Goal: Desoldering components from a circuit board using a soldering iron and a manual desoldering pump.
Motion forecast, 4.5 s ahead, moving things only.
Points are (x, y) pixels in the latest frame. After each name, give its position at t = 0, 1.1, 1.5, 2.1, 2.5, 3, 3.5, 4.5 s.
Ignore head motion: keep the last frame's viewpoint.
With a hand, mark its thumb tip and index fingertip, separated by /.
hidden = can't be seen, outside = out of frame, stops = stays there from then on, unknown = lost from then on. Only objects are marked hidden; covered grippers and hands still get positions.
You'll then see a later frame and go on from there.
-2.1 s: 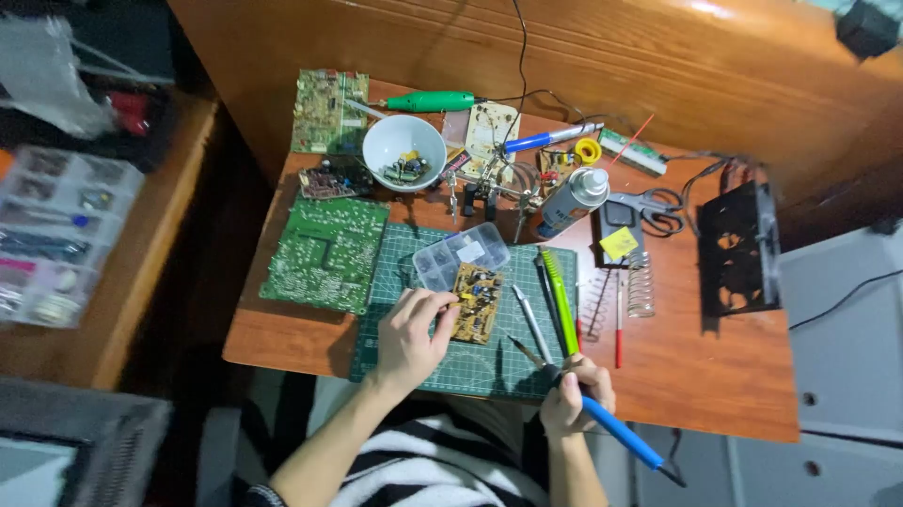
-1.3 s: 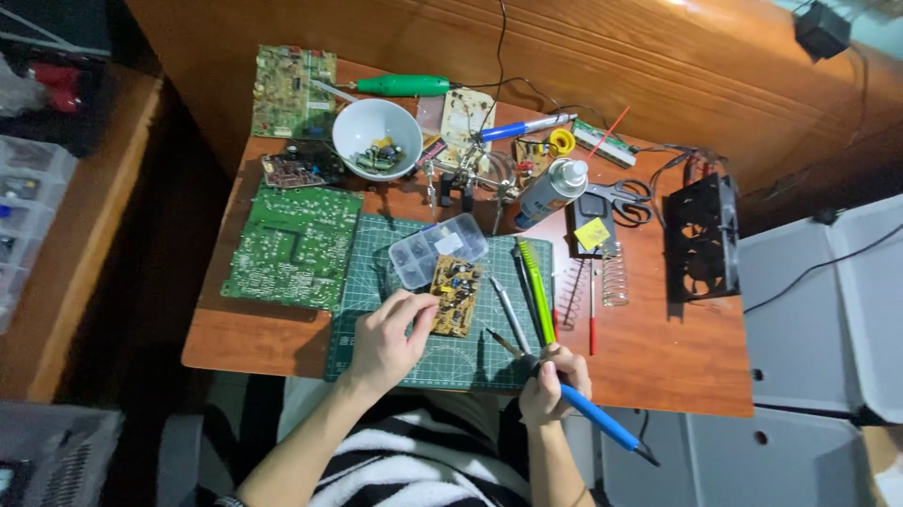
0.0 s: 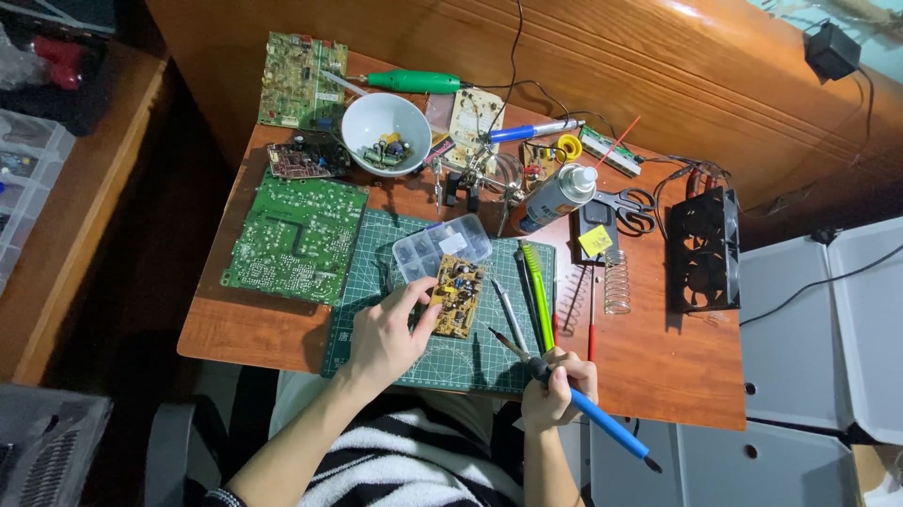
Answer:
blue-handled soldering iron: (573, 394) (531, 398) (528, 398) (528, 400) (531, 402) (525, 401) (526, 404) (531, 395)
left hand: (435, 305)/(433, 286) (436, 312)/(437, 285) (437, 313)/(437, 287) (437, 314)/(437, 306) stops
right hand: (561, 369)/(559, 379) (514, 373)/(514, 376) (510, 374)/(509, 376) (509, 375)/(511, 379) (514, 377)/(514, 381) (506, 375)/(509, 379) (507, 376)/(509, 380) (510, 365)/(511, 375)

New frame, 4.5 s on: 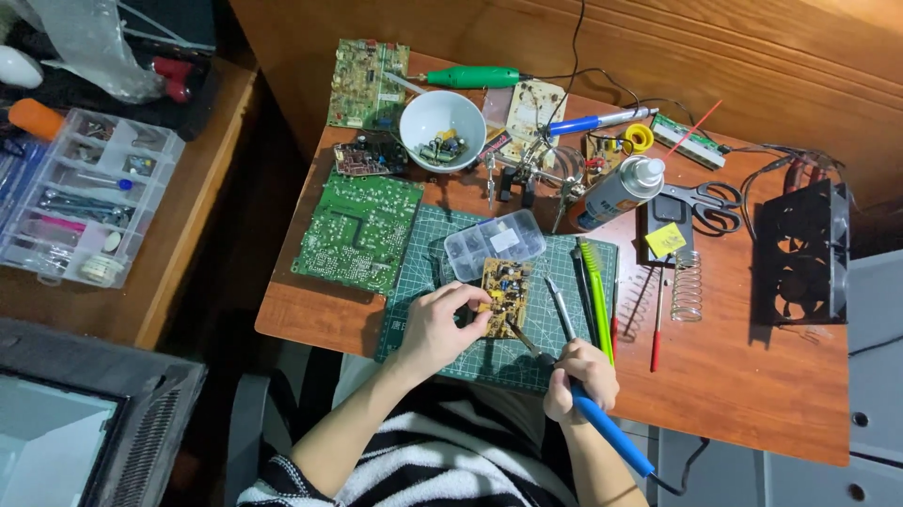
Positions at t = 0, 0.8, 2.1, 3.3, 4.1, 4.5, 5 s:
left hand: (485, 310)/(487, 304) (488, 312)/(491, 285) (488, 311)/(490, 291) stops

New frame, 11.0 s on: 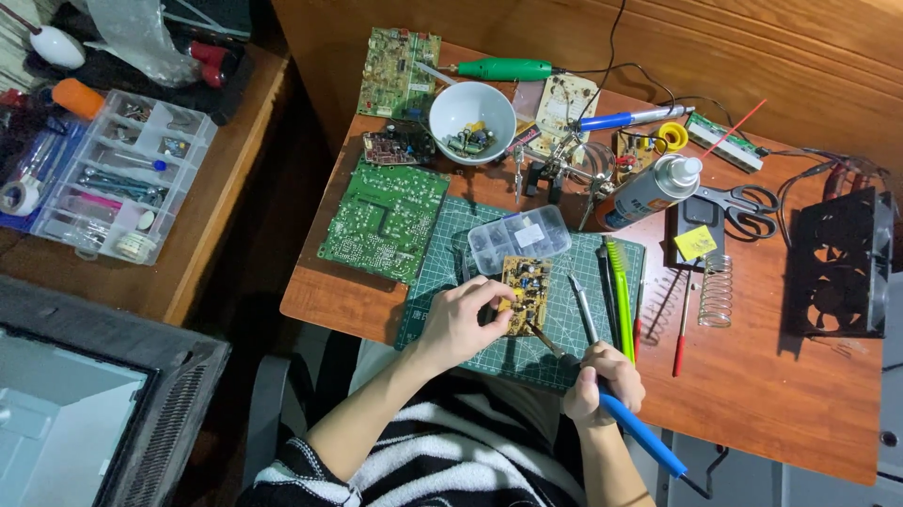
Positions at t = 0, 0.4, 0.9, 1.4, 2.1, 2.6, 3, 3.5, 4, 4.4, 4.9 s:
blue-handled soldering iron: (608, 401) (610, 401) (608, 400) (607, 400) (605, 400) (609, 402) (611, 404) (607, 401) (607, 402) (617, 400) (636, 395)
right hand: (590, 367)/(589, 379) (593, 370)/(591, 383) (592, 370)/(590, 380) (591, 368)/(591, 382) (589, 368)/(588, 379) (594, 373)/(590, 380) (596, 372)/(594, 381) (590, 368)/(591, 380) (590, 370)/(591, 382) (602, 372)/(600, 379) (629, 370)/(635, 370)

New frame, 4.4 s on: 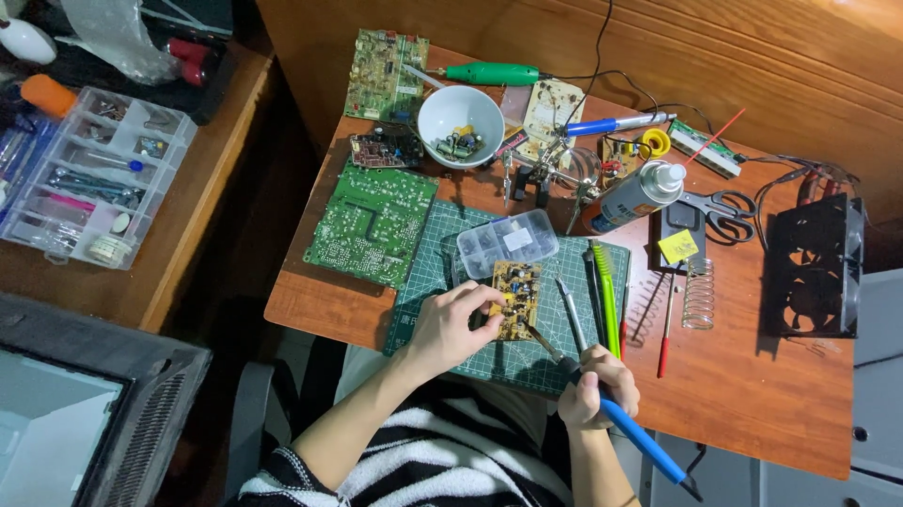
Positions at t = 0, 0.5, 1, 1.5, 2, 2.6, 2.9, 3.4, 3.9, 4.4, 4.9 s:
blue-handled soldering iron: (605, 403) (624, 398) (636, 379) (630, 384) (627, 398) (623, 395) (627, 405) (619, 400) (612, 408) (599, 404) (594, 400)
left hand: (498, 314)/(500, 303) (497, 304)/(490, 296) (520, 342)/(537, 295) (518, 342)/(540, 277) (522, 349)/(528, 276) (522, 343)/(518, 284) stops
right hand: (591, 375)/(589, 383) (617, 373)/(623, 373) (624, 361)/(641, 359) (614, 363)/(629, 354) (625, 378)/(617, 373) (611, 376)/(618, 368) (622, 373)/(620, 385) (611, 367)/(607, 381) (599, 376)/(602, 390) (582, 371)/(583, 379) (576, 367)/(578, 375)

